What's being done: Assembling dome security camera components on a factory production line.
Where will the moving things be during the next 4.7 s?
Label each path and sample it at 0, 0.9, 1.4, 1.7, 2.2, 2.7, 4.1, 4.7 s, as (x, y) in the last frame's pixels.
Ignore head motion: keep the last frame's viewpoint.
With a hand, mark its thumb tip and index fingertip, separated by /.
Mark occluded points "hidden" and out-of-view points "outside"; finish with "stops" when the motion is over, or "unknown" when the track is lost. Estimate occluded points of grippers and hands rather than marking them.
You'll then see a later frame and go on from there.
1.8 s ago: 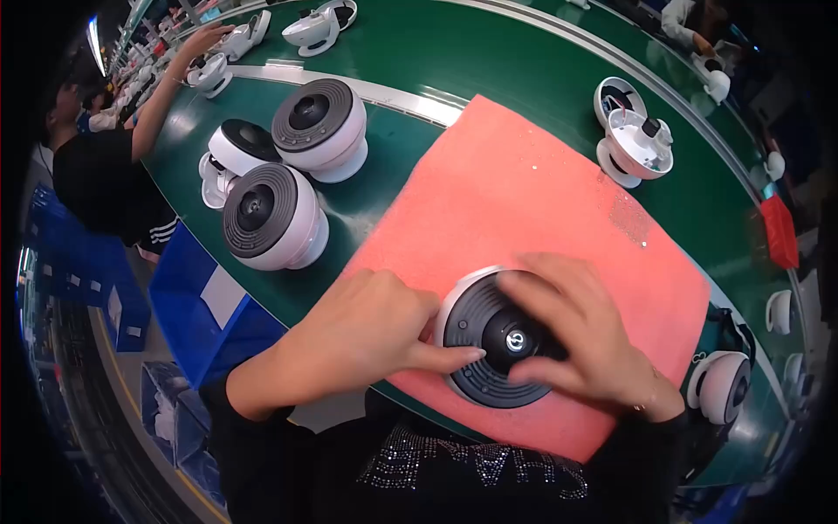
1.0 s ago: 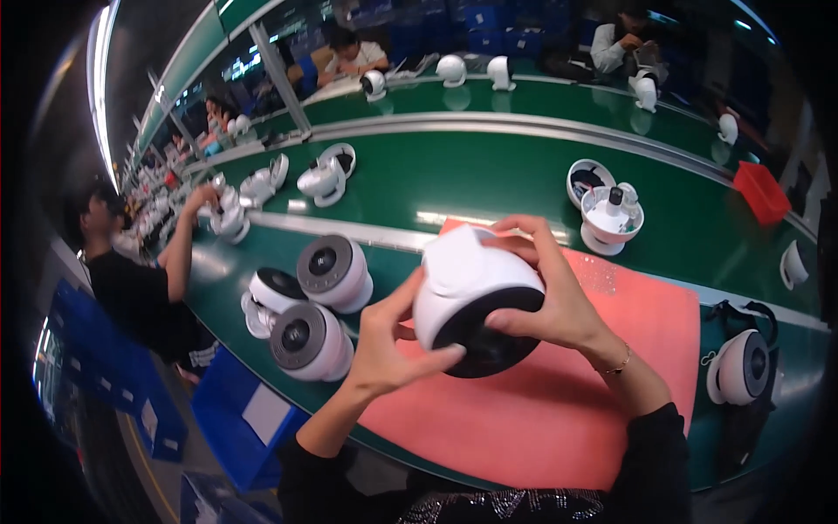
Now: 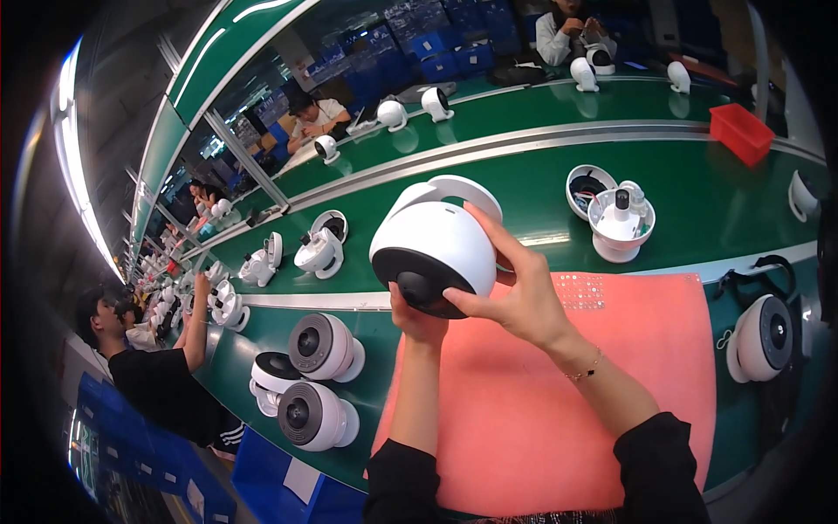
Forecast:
white dome camera with black face: (435, 252) (484, 267) (454, 263) (456, 265) (479, 247) (449, 268) (522, 248) (522, 248)
white dome camera with black face: (615, 216) (615, 216) (615, 216) (615, 216) (615, 216) (615, 216) (653, 201) (428, 376)
left hand: (383, 283)/(410, 243) (487, 314)/(439, 255) (407, 287)/(428, 257) (408, 285)/(436, 251) (414, 270)/(478, 256) (426, 278)/(452, 268) (414, 299)/(438, 292) (384, 407)/(422, 401)
right hand: (453, 295)/(470, 206) (553, 222)/(513, 229) (565, 199)/(491, 219) (462, 323)/(481, 228) (510, 251)/(509, 227) (477, 259)/(473, 255) (672, 221)/(672, 217) (487, 350)/(477, 332)

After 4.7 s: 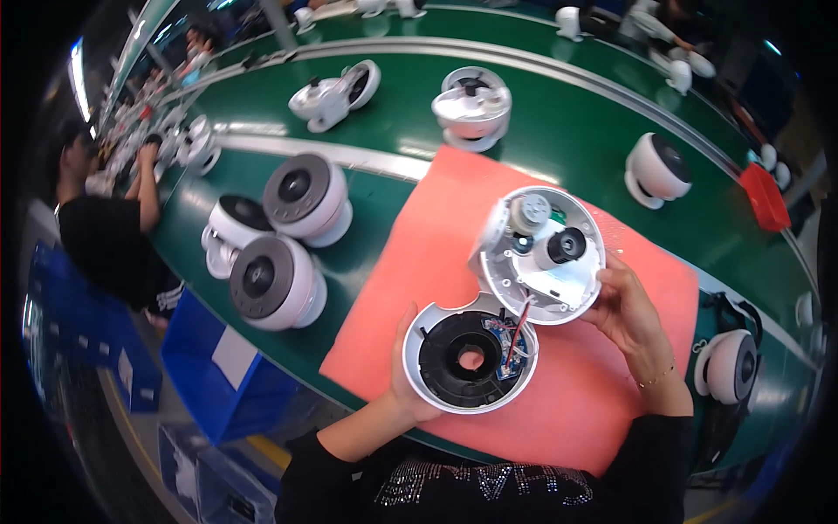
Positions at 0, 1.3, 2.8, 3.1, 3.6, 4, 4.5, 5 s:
white dome camera with black face: (517, 286) (538, 330) (438, 293) (425, 286) (410, 280) (360, 229) (297, 130) (324, 105)
left hand: (413, 311)/(478, 317) (493, 344)/(486, 287) (411, 308)/(380, 297) (404, 304)/(366, 296) (393, 282)/(397, 303) (353, 288)/(347, 213) (250, 167)/(289, 137) (279, 134)/(318, 94)
right hand: (598, 274)/(575, 244) (581, 341)/(584, 287) (429, 350)/(398, 304) (439, 323)/(399, 286) (431, 263)/(442, 229) (360, 263)/(392, 185) (282, 185)/(312, 85) (313, 158)/(342, 83)

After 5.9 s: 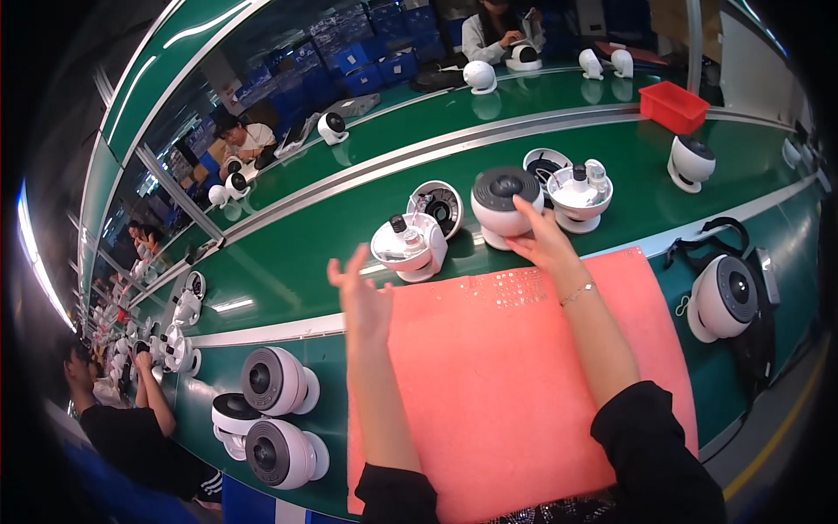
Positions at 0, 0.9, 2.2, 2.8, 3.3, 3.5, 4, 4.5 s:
white dome camera with black face: (507, 204) (516, 227) stops
white dome camera with black face: (576, 193) (556, 132) (452, 412) (477, 409) (471, 448) stops
white dome camera with black face: (412, 240) (339, 312) (328, 326) stops
left hand: (362, 250)/(336, 258) (312, 336)/(321, 330) outside/(420, 444) (462, 435)/(437, 395) (478, 496)/(442, 440) (467, 484)/(440, 464) (465, 483)/(431, 482) (462, 478)/(425, 483)
right hand: (517, 197)/(528, 206) (557, 154)/(588, 147) (502, 508)/(471, 485) (519, 383)/(494, 339) (511, 450)/(484, 393) (503, 436)/(490, 389) (485, 419)/(502, 384) (491, 478)/(449, 462)

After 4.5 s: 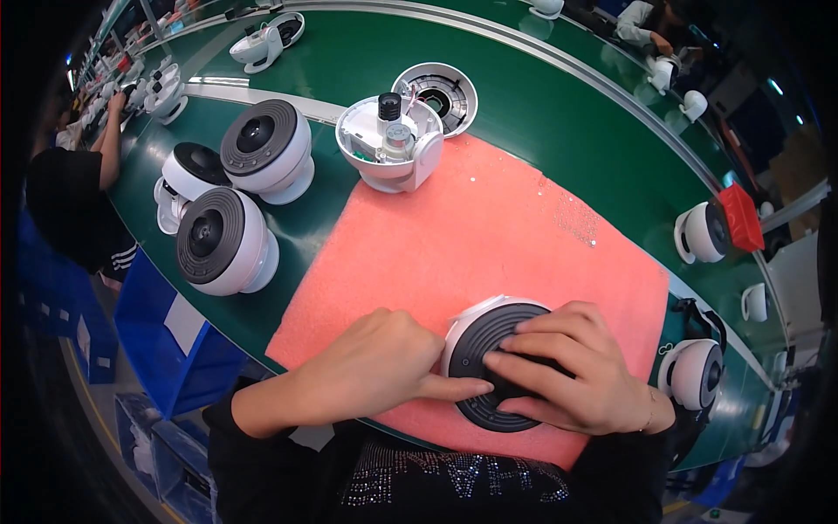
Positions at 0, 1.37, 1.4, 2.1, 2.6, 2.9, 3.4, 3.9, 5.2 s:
white dome camera with black face: (504, 363) (621, 164) (637, 130) (663, 134) (665, 172) (674, 194) stops
white dome camera with black face: (398, 134) (398, 134) (398, 134) (398, 134) (359, 128) (363, 127) (388, 140) (482, 256) (495, 332)
left hand: (471, 389)/(413, 372) (427, 263)/(427, 140) (389, 228)/(412, 124) (450, 128)/(454, 116) (330, 151)/(272, 146) (356, 137)/(306, 140) (399, 167)/(318, 152) (409, 216)/(435, 162) (429, 400)/(426, 341)
right hand: (515, 407)/(494, 370) (515, 296)/(580, 123) (510, 292)/(580, 102) (626, 139)/(598, 132) (629, 162)/(680, 182) (487, 151)/(474, 111) (507, 163)/(492, 160) (567, 352)/(594, 320) (541, 284)/(525, 275)

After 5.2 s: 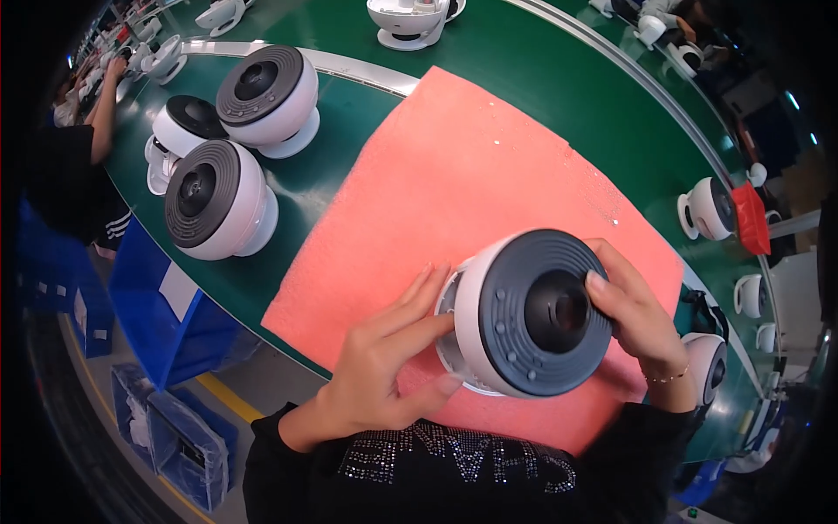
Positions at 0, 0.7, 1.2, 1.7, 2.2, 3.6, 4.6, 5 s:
white dome camera with black face: (526, 314) (505, 335) (486, 320) (470, 311) (460, 304) outside (685, 136) (685, 136)
white dome camera with black face: (411, 20) (411, 20) (411, 20) (411, 20) (411, 20) hidden (525, 70) (484, 68)
left hand: (460, 387)/(459, 322) (444, 420)/(439, 334) (433, 355)/(373, 326) (428, 340)/(379, 303) (411, 332)/(356, 308) (400, 10)/(460, 11) (492, 53)/(483, 61) (419, 20)/(439, 40)
right hand: (584, 271)/(564, 259) (555, 389)/(577, 289) (526, 297)/(552, 285) (499, 346)/(501, 276) (476, 376)/(435, 291) (514, 95)/(612, 21) (595, 115)/(612, 153) (561, 126)/(602, 106)

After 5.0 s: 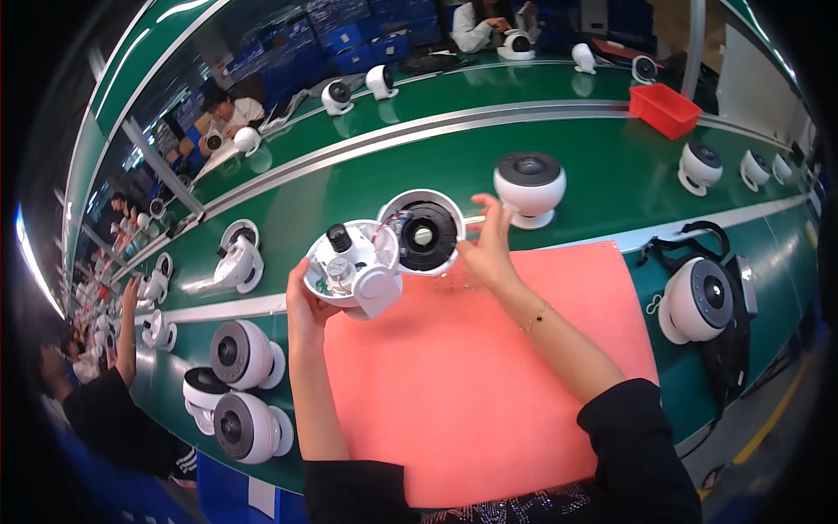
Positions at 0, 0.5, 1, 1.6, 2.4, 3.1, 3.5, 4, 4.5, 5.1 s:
white dome camera with black face: (371, 259) (401, 327) (441, 418) (424, 429) (422, 429) (427, 426) (415, 428) (417, 426) (398, 395) (286, 276)
left hand: (306, 260)/(331, 254) (346, 282)/(366, 285) (419, 361)/(428, 342) (409, 472)/(372, 428) (414, 470)/(391, 434) (406, 456)/(369, 447) (403, 457)/(363, 450) (401, 456)/(361, 450) (410, 451)/(352, 371) (243, 335)/(268, 276)
right hand: (456, 247)/(475, 200) (517, 331)/(514, 327) (462, 399)/(451, 367) (431, 427)/(444, 392) (429, 418)/(447, 394) (427, 394)/(473, 379) (442, 455)/(399, 446) (431, 424)/(401, 381) (414, 440)/(413, 350) (320, 364)/(326, 226)

